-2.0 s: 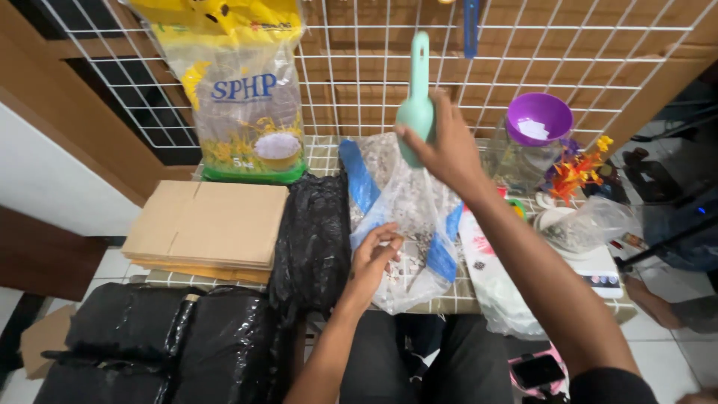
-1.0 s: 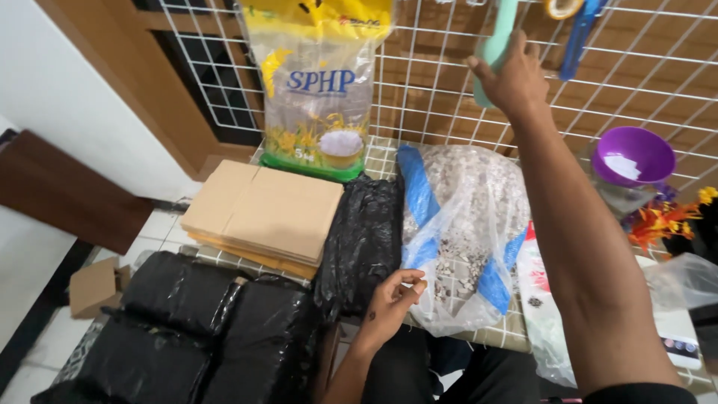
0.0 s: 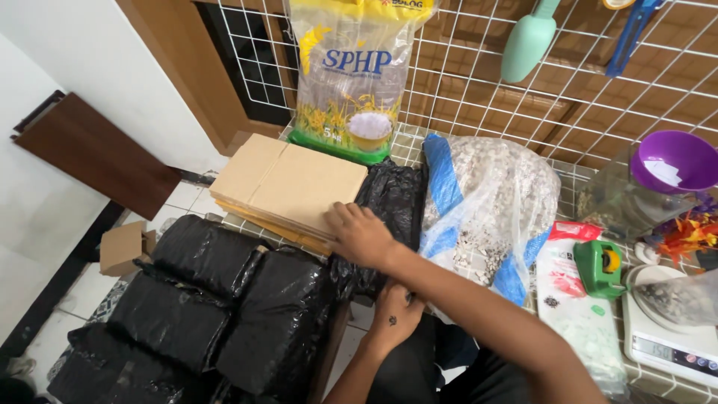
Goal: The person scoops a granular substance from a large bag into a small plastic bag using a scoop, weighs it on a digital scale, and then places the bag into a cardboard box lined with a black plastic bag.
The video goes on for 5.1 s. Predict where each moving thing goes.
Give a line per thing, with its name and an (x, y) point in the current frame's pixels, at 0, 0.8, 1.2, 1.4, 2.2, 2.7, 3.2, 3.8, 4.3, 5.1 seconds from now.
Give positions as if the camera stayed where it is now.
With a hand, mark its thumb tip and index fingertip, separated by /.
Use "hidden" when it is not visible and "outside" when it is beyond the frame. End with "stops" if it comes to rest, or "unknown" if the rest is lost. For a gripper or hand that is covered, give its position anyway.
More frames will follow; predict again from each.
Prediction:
small cardboard box: (289, 182) (285, 160) (329, 119) (401, 114) (561, 187) (590, 233) (556, 242) (557, 243) (544, 244) (543, 253)
left hand: (426, 289)/(422, 269) (422, 292)/(427, 283) (431, 284)/(432, 269) (431, 262)/(428, 244) (525, 212)/(521, 190) (523, 290)/(524, 268) (519, 301)/(496, 239) (517, 247)/(527, 183) (520, 211)/(533, 163) (544, 201)/(541, 198)
right hand: (325, 245)/(324, 214) (354, 183)/(345, 185) (415, 162)/(407, 161) (503, 179)/(489, 180) (581, 293)/(582, 275) (608, 283)/(616, 266) (575, 303)/(581, 269) (586, 310)/(596, 272) (578, 307)/(582, 268) (574, 311)/(590, 261)

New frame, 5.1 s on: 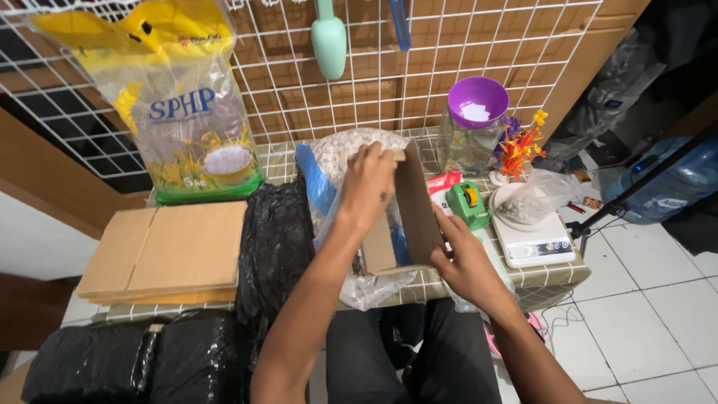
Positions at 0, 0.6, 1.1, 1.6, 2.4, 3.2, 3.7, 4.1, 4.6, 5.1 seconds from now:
small cardboard box: (402, 213) (392, 211) (388, 215) (387, 212) (385, 210) (397, 203) (403, 220) (394, 234) (385, 241) (385, 239)
left hand: (393, 169)/(391, 167) (379, 146)/(390, 144) (371, 193)/(387, 169) (415, 300)/(395, 276) (393, 250)/(372, 209) (388, 242)/(362, 201) (338, 230)/(362, 208) (362, 234)/(347, 210) (351, 243)/(331, 222) (377, 245)/(355, 231)
right hand: (436, 251)/(434, 205) (410, 259)/(404, 215) (404, 258)/(405, 219) (415, 252)/(412, 221) (414, 245)/(406, 221) (407, 235)/(448, 178) (456, 230)/(447, 220) (425, 214)/(423, 208) (433, 230)/(439, 208) (406, 233)/(410, 208)

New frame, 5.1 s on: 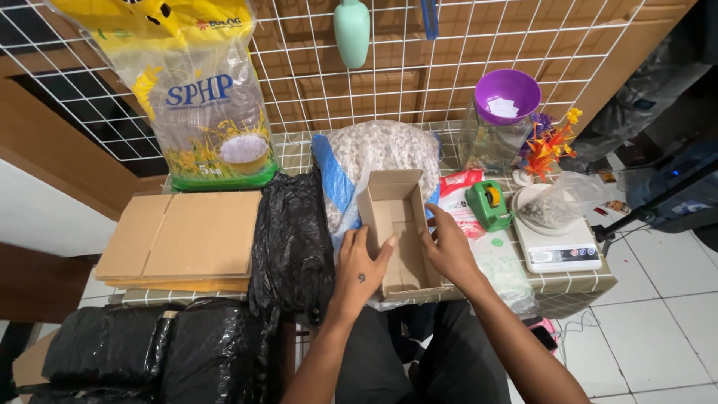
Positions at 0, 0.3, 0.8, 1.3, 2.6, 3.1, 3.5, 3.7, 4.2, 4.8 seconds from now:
small cardboard box: (399, 236) (398, 236) (400, 245) (397, 244) (400, 241) (396, 241) (387, 251) stops
black plastic bag: (292, 241) (292, 241) (292, 241) (292, 241) (292, 241) (294, 234) (293, 236) (292, 227) (278, 170) (326, 136)
left hand: (391, 242)/(369, 226) (374, 248)/(368, 226) (422, 322)/(404, 251) (411, 305)/(392, 288) (329, 271)/(313, 235) (317, 245)/(310, 251) (296, 228)/(297, 231) (276, 219)/(284, 222) (310, 238)/(306, 227) (325, 265)/(289, 226)
right hand: (422, 231)/(427, 205) (425, 226)/(429, 191) (418, 204)/(403, 179) (404, 196)/(408, 191) (409, 143)/(405, 134) (393, 177)/(388, 167) (391, 194)/(386, 183) (369, 203)/(366, 194) (348, 216)/(334, 176) (380, 180)/(371, 145)

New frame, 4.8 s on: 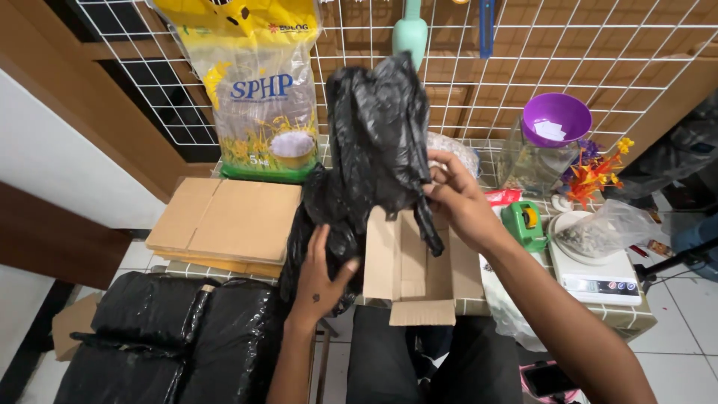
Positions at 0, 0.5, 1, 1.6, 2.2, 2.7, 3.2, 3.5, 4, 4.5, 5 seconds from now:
black plastic bag: (378, 140) (411, 127) (462, 147) (457, 169) (466, 253) (455, 251) (454, 264) (451, 273) (480, 259) (473, 248) (446, 214)
pile of black plastic bags: (323, 233) (330, 232) (330, 229) (325, 225) (341, 228) stops
left hand: (357, 264)/(327, 223) (321, 261)/(318, 259) (318, 273)/(304, 229) (345, 253)/(329, 236) (425, 224)/(422, 197) (408, 214)/(417, 205) (401, 210)/(396, 221) (397, 222)/(398, 235) (417, 227)/(419, 220) (412, 214)/(416, 219) (402, 187)/(393, 167)
right hand: (423, 188)/(418, 154) (460, 164)/(462, 132) (498, 154)/(498, 119) (508, 182)/(496, 147) (529, 241)/(502, 224) (560, 230)/(559, 237) (577, 225)/(568, 235) (561, 235)/(564, 248) (627, 225)/(626, 227) (600, 210)/(609, 199) (502, 259)/(507, 231)

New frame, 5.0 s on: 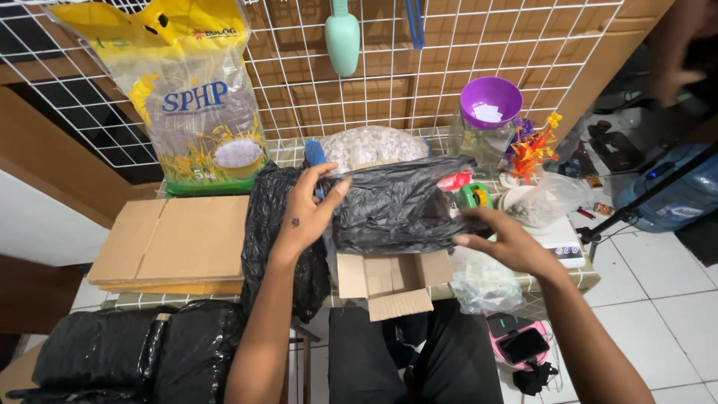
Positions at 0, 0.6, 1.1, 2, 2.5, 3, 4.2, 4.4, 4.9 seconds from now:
black plastic bag: (398, 205) (404, 197) (408, 204) (415, 214) (416, 226) (419, 228) (441, 231) (429, 207) (429, 207)
small clear bag of granules: (543, 201) (543, 201) (543, 201) (543, 201) (543, 201) (543, 201) (543, 201) (543, 201) (610, 182)
left hand: (349, 184)/(339, 165) (344, 228)/(345, 226) (334, 217)/(332, 217) (338, 233)/(340, 235) (356, 247)/(356, 251) (389, 268)/(372, 264) (437, 219)/(446, 212) (547, 187)/(553, 176) (533, 186)/(532, 181)
right hand: (455, 242)/(459, 214) (463, 225)/(463, 217) (458, 239)/(464, 228) (499, 232)/(504, 212) (386, 183)/(383, 166) (380, 194)/(377, 188) (543, 140)/(553, 126) (572, 182)/(582, 164) (553, 195)/(549, 192)

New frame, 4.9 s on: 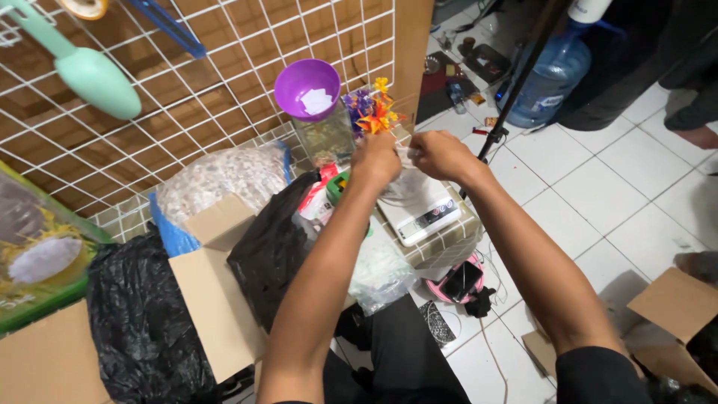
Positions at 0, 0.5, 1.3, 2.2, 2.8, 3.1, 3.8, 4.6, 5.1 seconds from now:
small clear bag of granules: (404, 174) (407, 169) (409, 162) (408, 155) (412, 158) (412, 156) (416, 163) (414, 160) (424, 117)
left hand: (391, 155)/(392, 148) (396, 155)/(384, 143) (398, 134)/(403, 113) (373, 110)/(387, 111) (368, 113)/(383, 111) (366, 119)/(380, 114) (426, 143)/(413, 130) (407, 121)/(400, 127) (412, 135)/(386, 79)
right hand: (412, 157)/(409, 153) (416, 152)/(420, 145) (426, 139)/(429, 122) (448, 111)/(448, 105) (439, 118)/(454, 109) (440, 116)/(445, 103) (467, 110)/(454, 115) (462, 112)/(449, 112) (449, 42)/(436, 44)

